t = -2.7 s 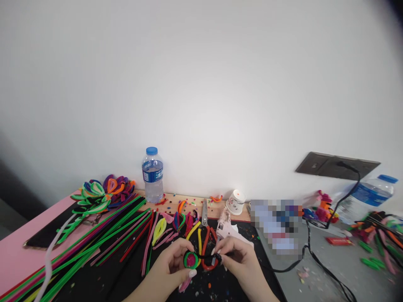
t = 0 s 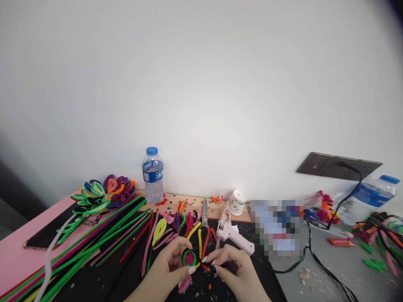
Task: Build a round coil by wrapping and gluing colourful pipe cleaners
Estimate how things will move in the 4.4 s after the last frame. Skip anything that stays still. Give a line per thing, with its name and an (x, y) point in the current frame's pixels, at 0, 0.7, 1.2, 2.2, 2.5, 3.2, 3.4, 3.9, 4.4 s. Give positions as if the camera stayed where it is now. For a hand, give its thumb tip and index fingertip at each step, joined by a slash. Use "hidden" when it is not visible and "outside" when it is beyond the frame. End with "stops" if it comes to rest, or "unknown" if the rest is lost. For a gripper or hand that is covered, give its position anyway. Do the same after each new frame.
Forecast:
left hand: (195, 267)/(191, 254) (195, 267)/(190, 251) (195, 269)/(189, 252) (195, 275)/(191, 253) (194, 275)/(193, 249) (194, 273)/(193, 245) stops
right hand: (210, 267)/(217, 272) (207, 274)/(211, 278) (204, 277)/(211, 276) (207, 269)/(214, 270) stops

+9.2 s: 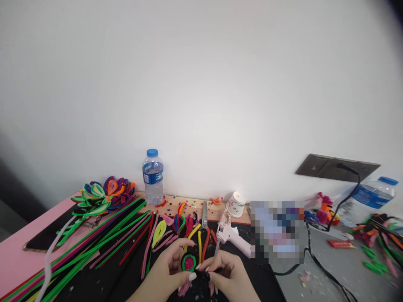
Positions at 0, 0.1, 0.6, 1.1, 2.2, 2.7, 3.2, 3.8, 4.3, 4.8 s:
green and pink coil with black tail: (189, 263) (189, 263) (189, 263) (189, 264) (189, 264) (189, 264) (195, 255) (201, 249) (198, 252) (196, 254)
left hand: (194, 276)/(193, 248) (194, 275)/(193, 247) (194, 275)/(194, 242) (194, 273)/(192, 235) (196, 272)/(187, 231) (196, 273)/(188, 232) (196, 270)/(190, 233) (191, 252)/(190, 237) (187, 247)/(189, 233) (187, 249)/(190, 240)
right hand: (204, 275)/(211, 275) (204, 275)/(211, 275) (204, 275)/(211, 276) (204, 275)/(211, 276) (205, 274)/(212, 276) (204, 274)/(211, 276) (215, 252)/(218, 256) (220, 245)/(222, 251) (219, 246)/(222, 254) (219, 248)/(221, 256)

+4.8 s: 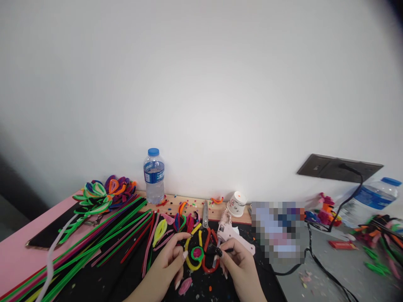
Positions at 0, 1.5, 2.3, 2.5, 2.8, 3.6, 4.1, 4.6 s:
left hand: (188, 248)/(191, 239) (186, 241)/(177, 257) (181, 236)/(177, 259) (188, 244)/(182, 256) (192, 250)/(188, 264) (194, 253)/(186, 260) (188, 244)/(188, 237) (194, 257)/(195, 248)
right hand: (219, 247)/(222, 256) (219, 247)/(222, 255) (220, 248)/(221, 256) (219, 248)/(221, 255) (219, 248)/(222, 256) (219, 248)/(221, 256) (219, 249)/(221, 256) (210, 260)/(213, 262)

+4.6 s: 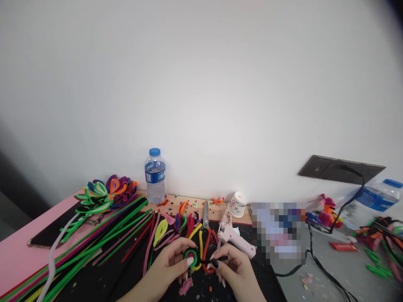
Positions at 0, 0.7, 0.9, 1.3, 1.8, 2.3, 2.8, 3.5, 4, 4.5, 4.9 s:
green and pink coil with black tail: (191, 257) (191, 263) (191, 263) (189, 255) (186, 248) (185, 245) (188, 248) stops
pale pink hot glue gun: (229, 233) (229, 233) (229, 233) (229, 233) (229, 233) (234, 239) (226, 247) stops
left hand: (195, 257)/(196, 248) (196, 266)/(195, 256) (197, 266)/(195, 258) (194, 256)/(191, 248) (191, 246)/(186, 242) (188, 241)/(185, 237) (189, 246)/(187, 241) stops
right hand: (211, 260)/(214, 262) (211, 259)/(212, 261) (210, 262)/(210, 262) (224, 250)/(219, 246) (239, 246)/(234, 229) (227, 245)/(225, 241) (218, 257)/(215, 248) (219, 255)/(219, 250) (218, 255)/(218, 251) (219, 255)/(216, 247) (219, 255)/(218, 250)

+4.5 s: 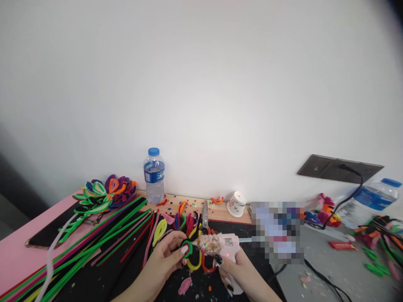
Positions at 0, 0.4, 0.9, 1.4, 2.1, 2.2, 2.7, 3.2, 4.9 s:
pale pink hot glue gun: (225, 246) (225, 246) (225, 247) (224, 248) (223, 248) (223, 248) (225, 246) (225, 246) (239, 231)
right hand: (218, 255)/(215, 247) (218, 255)/(217, 250) (217, 256)/(213, 251) (216, 257)/(211, 252) (216, 258)/(212, 253) (216, 257)/(213, 253) (217, 255)/(214, 252) (217, 255)/(216, 250) (228, 234)/(227, 232)

